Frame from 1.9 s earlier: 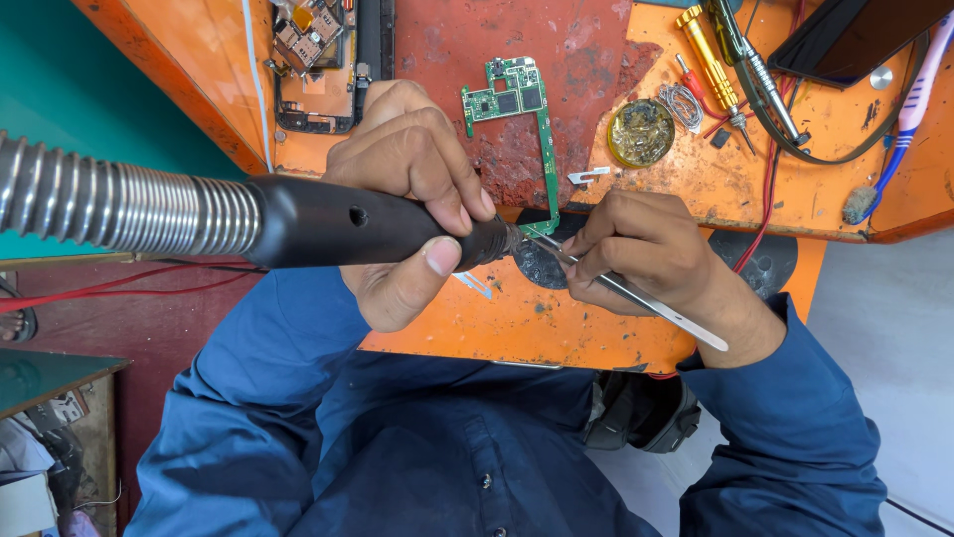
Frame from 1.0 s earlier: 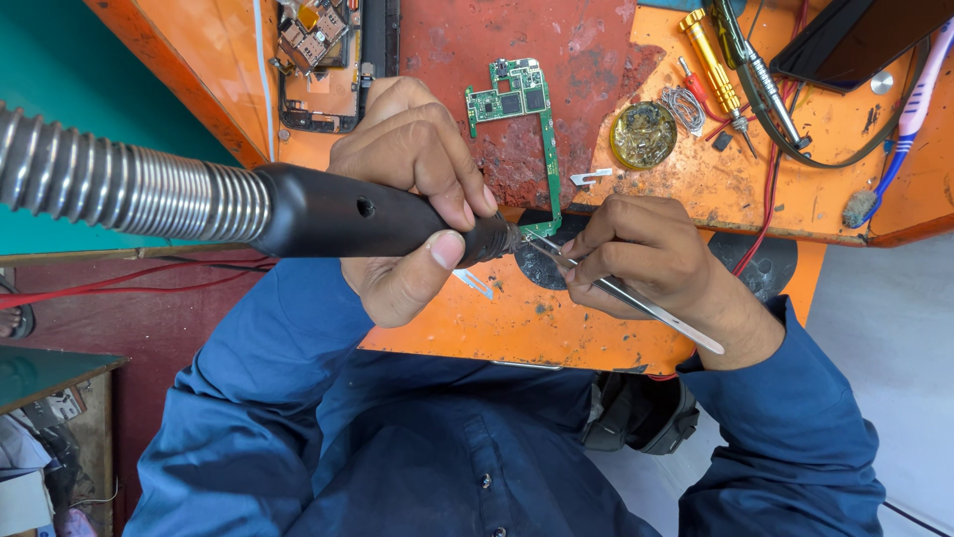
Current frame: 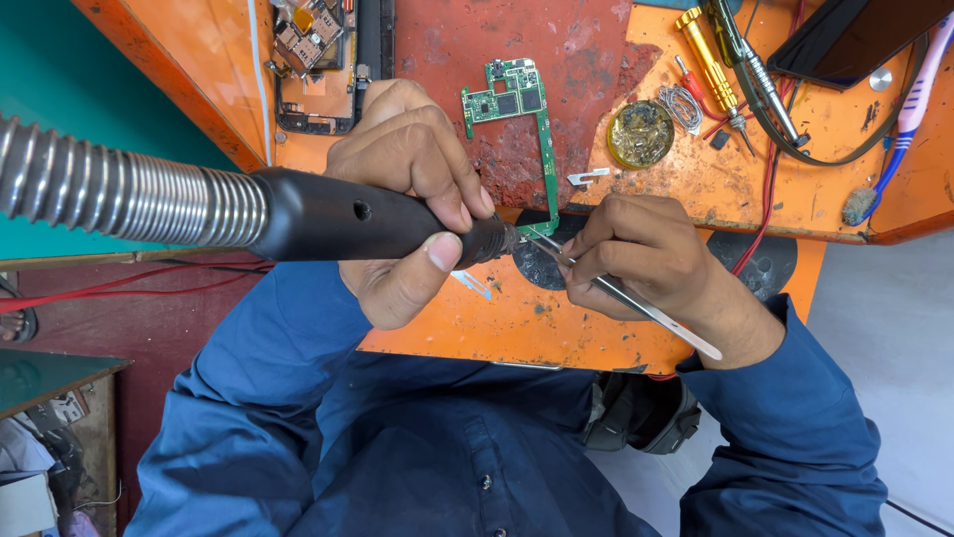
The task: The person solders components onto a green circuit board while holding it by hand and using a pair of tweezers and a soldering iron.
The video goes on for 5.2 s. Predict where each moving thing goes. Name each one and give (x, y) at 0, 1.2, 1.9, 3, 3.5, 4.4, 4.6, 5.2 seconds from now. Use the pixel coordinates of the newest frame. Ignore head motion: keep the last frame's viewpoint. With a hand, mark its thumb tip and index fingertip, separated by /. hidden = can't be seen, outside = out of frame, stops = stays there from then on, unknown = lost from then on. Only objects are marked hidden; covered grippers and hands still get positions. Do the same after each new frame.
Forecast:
right hand: (560, 263)/(587, 272) (574, 263)/(590, 270) (573, 264)/(593, 270) (560, 275)/(586, 279) (569, 273)/(592, 278) (568, 273)/(590, 279) (559, 280)/(587, 279) (549, 284)/(580, 287)

